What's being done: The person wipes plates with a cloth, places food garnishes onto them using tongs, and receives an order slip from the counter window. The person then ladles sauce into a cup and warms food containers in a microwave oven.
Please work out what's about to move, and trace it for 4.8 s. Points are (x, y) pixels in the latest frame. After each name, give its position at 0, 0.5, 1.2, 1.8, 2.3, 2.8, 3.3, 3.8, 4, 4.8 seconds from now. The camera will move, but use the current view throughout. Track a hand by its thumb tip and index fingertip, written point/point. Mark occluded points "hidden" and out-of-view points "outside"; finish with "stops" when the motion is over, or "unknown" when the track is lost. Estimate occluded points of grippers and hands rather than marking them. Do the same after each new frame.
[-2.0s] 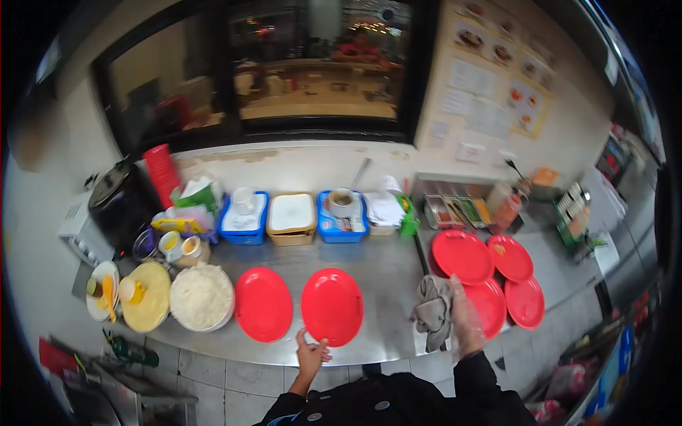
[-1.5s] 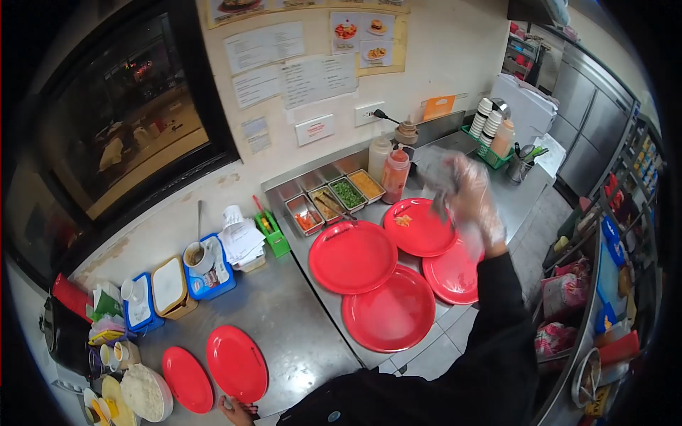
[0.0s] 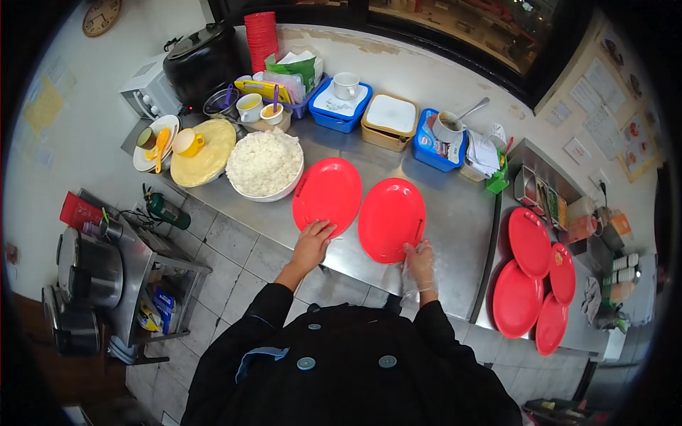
red oval plate: (391, 220) (405, 228) (401, 214) stops
small white cup of yellow garnish: (272, 113) (272, 113) (275, 114) (298, 148) (322, 173) (325, 182) (326, 183) (324, 199) (323, 198) (350, 192)
small purple utensil: (276, 98) (276, 98) (277, 100) (302, 126) (325, 155) (341, 175) (338, 173) (352, 171) (350, 165) (362, 194)
left hand: (327, 241)/(334, 224) (326, 241)/(336, 224) (270, 125)/(271, 104) (294, 159)/(300, 122) (319, 186)/(319, 152) (327, 191)/(323, 162) (329, 191)/(324, 165) (323, 209)/(321, 182) (323, 208)/(320, 181) (351, 203)/(351, 171)
right hand: (409, 244)/(417, 237) (420, 254)/(427, 253) (338, 161)/(345, 155) (301, 118)/(307, 112) (336, 161)/(336, 152) (361, 167)/(359, 169) (354, 168)/(353, 169) (358, 179)/(359, 173) (356, 180)/(357, 174) (376, 197)/(376, 194)

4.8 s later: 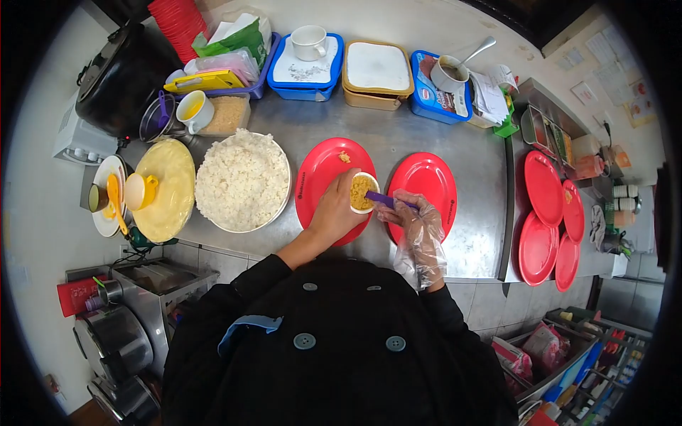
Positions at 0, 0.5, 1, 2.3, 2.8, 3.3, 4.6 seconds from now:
small white cup of yellow garnish: (362, 193) (384, 191) (381, 192) (377, 193) (376, 193) (376, 194) (280, 114)
small purple utensil: (382, 199) (430, 190) (443, 178) (448, 176) (447, 176) (443, 182) (294, 98)
left hand: (369, 208)/(359, 170) (389, 206)/(378, 171) (387, 207)/(378, 174) (384, 210)/(372, 174) (384, 211)/(371, 174) (382, 209)/(371, 176) (279, 137)/(270, 100)
right hand: (401, 202)/(398, 194) (446, 199)/(444, 194) (447, 197)/(446, 186) (455, 197)/(452, 187) (451, 199)/(450, 185) (453, 206)/(452, 190) (455, 145)/(457, 130)

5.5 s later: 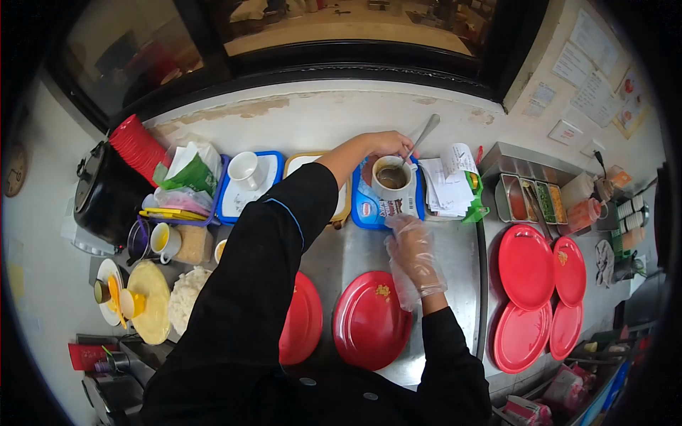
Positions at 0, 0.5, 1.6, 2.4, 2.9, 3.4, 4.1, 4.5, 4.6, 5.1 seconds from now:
white sauce mug: (391, 177) (380, 194) (314, 202) (336, 249) stops
metal ladle: (420, 140) (364, 144) (248, 202) (302, 278) (304, 283) stops
blue plastic tub lid: (387, 195) (389, 190) (380, 174) (402, 168) (421, 211) stops
left hand: (402, 157)/(417, 158) (370, 174)/(370, 178) (284, 209)/(293, 224) (323, 267)/(329, 274) (344, 320)/(337, 319) (347, 330)/(344, 319) (194, 162)/(189, 160) stops
right hand: (394, 229)/(394, 220) (404, 230)/(399, 223) (396, 131)/(392, 127) (454, 198)/(451, 181) (441, 259)/(445, 259) (438, 264)/(442, 262) (429, 265)/(435, 263) stops

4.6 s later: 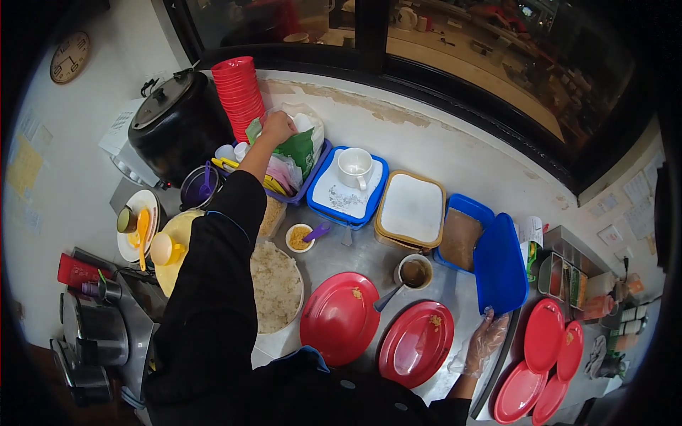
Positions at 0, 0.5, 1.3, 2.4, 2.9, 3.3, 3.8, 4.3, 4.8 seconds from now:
blue plastic tub lid: (500, 264) (500, 265) (502, 265) (472, 299) (368, 322) (215, 361) (175, 399) (169, 413) (221, 392)
white paper napkin: (299, 124) (299, 124) (268, 99) (451, 253) (270, 304) (172, 385) (179, 423) outside hidden
left hand: (295, 135)/(292, 132) (293, 133)/(291, 132) (279, 106)/(276, 109) (446, 257)/(455, 249) (261, 296)/(266, 291) (168, 383)/(172, 378) (177, 423)/(178, 418) outside outside
right hand: (494, 310)/(497, 310) (493, 312)/(497, 311) (494, 314)/(499, 313) (513, 341)/(508, 328) (427, 367)/(428, 340) (219, 408)/(224, 392) outside outside (226, 424)/(230, 417)

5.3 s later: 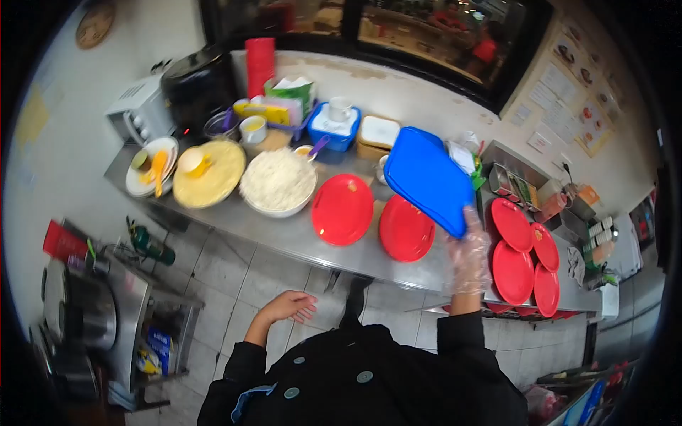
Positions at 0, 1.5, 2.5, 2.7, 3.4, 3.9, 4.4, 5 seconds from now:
blue plastic tub lid: (428, 181) (425, 123) stops
white paper order slip: hidden hidden (512, 67) (512, 67) (512, 67) (512, 67) (492, 116) (517, 164)
left hand: (311, 301)/(316, 301) (435, 175)/(439, 180) (381, 180)/(380, 184) (379, 183)/(377, 183) (383, 201)/(381, 200) (394, 213)/(392, 211) (389, 216)/(388, 215) (465, 183)/(463, 181)
right hand: (468, 206)/(462, 204) (456, 159)/(448, 165) (445, 170)/(438, 172) (448, 170)/(449, 177) (471, 138)/(482, 138) (468, 120)/(484, 127) (477, 132)/(476, 132) (485, 209)/(485, 207)

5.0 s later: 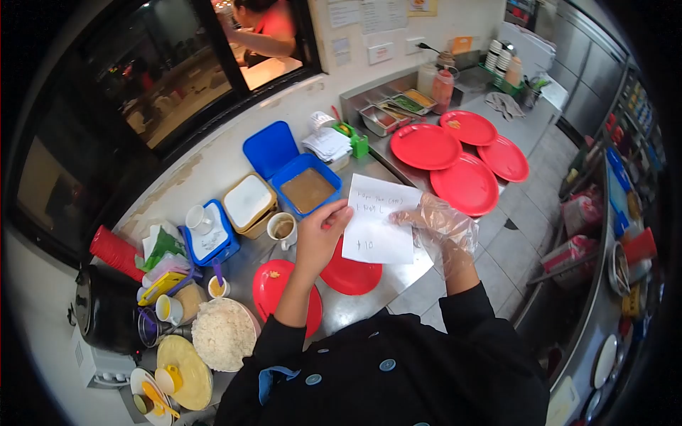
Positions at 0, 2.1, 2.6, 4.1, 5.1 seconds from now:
white sauce mug: (282, 228) (282, 228) (282, 228) (276, 232) (299, 196)
metal ladle: (271, 250) hidden hidden (273, 220) (290, 169)
left hand: (348, 210)/(346, 204) (410, 217)/(405, 219) (410, 213)/(407, 216) (284, 242)/(285, 244) (296, 209)/(305, 214)

